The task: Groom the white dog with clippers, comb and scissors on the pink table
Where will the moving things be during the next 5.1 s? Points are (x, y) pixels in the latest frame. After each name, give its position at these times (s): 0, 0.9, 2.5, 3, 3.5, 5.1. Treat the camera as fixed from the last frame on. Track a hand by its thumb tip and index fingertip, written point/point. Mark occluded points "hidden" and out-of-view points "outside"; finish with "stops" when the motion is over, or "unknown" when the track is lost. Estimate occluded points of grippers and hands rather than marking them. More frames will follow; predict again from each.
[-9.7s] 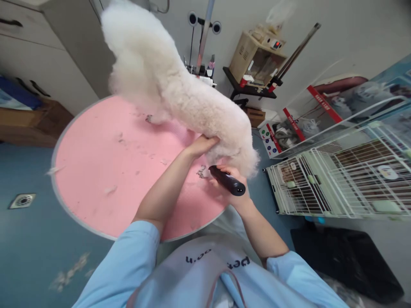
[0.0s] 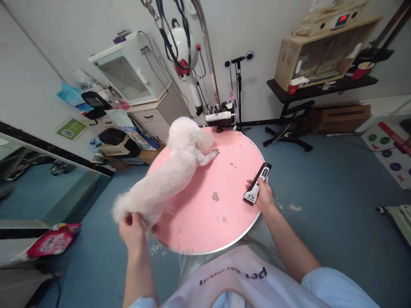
white dog: (172, 171) hidden hidden (191, 164) (216, 166) (216, 166)
black and white clippers: (258, 184) (254, 185) (232, 192) (240, 209) (245, 233) hidden
right hand: (258, 176)/(257, 179) (252, 176)/(252, 180) (231, 183)/(227, 187) (238, 199)/(236, 204) (235, 233)/(240, 226) (117, 127)/(118, 131)

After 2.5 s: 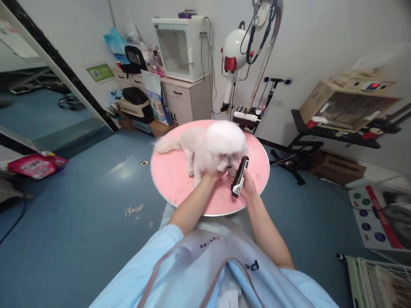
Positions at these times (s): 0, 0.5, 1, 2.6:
white dog: hidden (207, 145) (227, 156) (227, 156)
black and white clippers: (240, 176) (240, 191) (245, 203) hidden
right hand: (242, 169)/(236, 171) (242, 182)/(238, 186) (238, 200)/(240, 199) (154, 88)/(153, 92)

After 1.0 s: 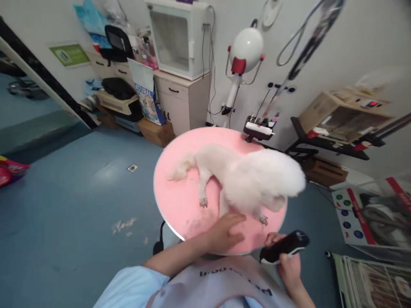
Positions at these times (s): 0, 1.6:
right hand: (276, 245)/(273, 238) (149, 85)/(148, 90)

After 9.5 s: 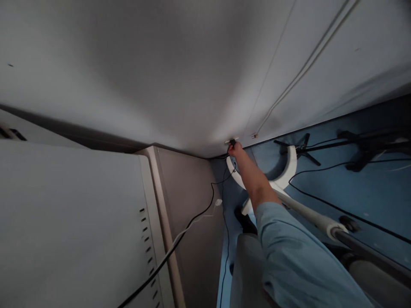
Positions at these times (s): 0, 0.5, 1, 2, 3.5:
black clipper power cord: (226, 218) (244, 298) outside hidden hidden

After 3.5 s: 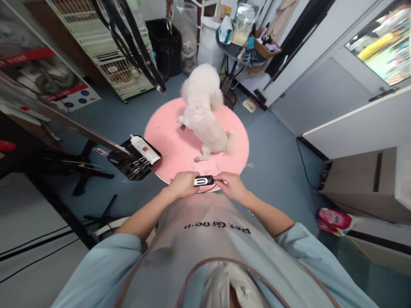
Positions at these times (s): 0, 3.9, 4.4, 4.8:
white dog: (202, 115) hidden (223, 142) (224, 140)
black and white clippers: (204, 181) (235, 179) (237, 180) (235, 182)
black clipper power cord: (215, 186) (202, 169) (204, 188) (204, 190)
right hand: (215, 181)/(211, 181) (243, 169)/(235, 172) (245, 180)/(239, 178) (238, 182)/(234, 180)

